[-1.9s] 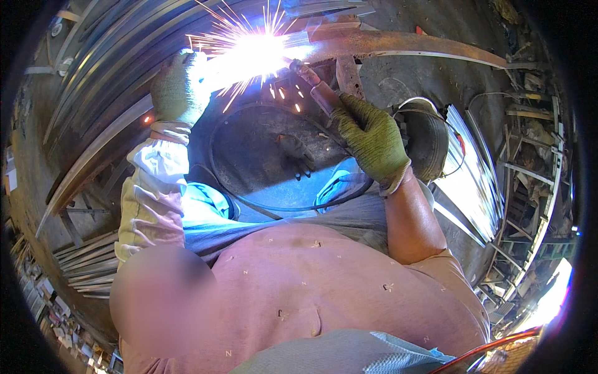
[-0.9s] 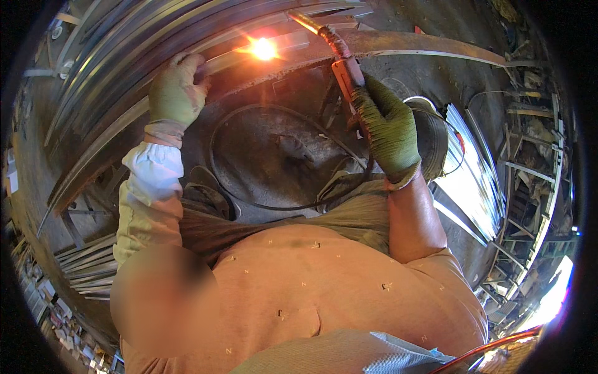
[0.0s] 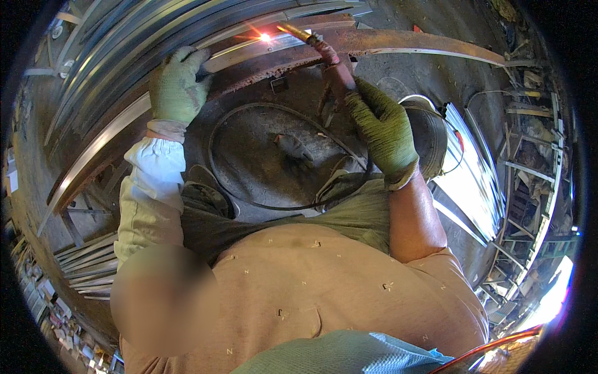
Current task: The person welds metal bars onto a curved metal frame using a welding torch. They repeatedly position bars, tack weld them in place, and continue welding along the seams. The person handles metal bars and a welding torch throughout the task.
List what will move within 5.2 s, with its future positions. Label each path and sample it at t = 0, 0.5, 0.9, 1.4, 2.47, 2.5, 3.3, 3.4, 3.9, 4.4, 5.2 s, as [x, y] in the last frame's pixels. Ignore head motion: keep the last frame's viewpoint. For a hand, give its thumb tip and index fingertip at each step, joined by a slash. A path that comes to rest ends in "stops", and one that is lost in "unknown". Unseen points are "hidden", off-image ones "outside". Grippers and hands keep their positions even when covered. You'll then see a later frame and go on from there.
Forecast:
welding torch: [338, 75] [326, 84] [323, 82] stops
right hand: [346, 101]/[347, 83] [336, 106]/[336, 90] [332, 103]/[333, 87] [331, 104]/[332, 87] stops

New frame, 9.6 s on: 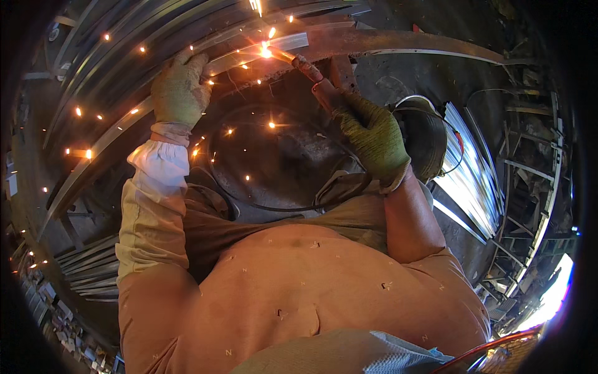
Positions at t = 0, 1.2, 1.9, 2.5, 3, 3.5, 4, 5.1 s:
left hand: [207, 75]/[205, 53] [297, 129]/[303, 79] [305, 140]/[310, 85] [305, 139]/[309, 82] [305, 140]/[312, 82] [306, 140]/[310, 84] [302, 144]/[304, 87] [305, 140]/[306, 86]

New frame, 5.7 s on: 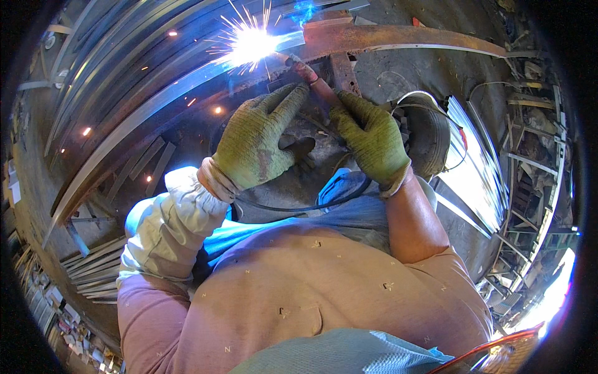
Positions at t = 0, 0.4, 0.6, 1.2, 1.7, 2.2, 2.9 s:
welding torch: [321, 91] [322, 91] [323, 94] [324, 94] [329, 92] [351, 121] [307, 97]
left hand: [303, 145]/[304, 86] [309, 142]/[310, 84] [305, 146]/[308, 90] [306, 146]/[312, 87] [300, 154]/[308, 100] [282, 234]/[296, 192] [171, 176]/[151, 137]
right hand: [332, 115]/[333, 100] [333, 113]/[330, 95] [333, 116]/[331, 99] [336, 119]/[335, 102] [340, 115]/[337, 98] [353, 143]/[349, 129] [308, 112]/[317, 103]

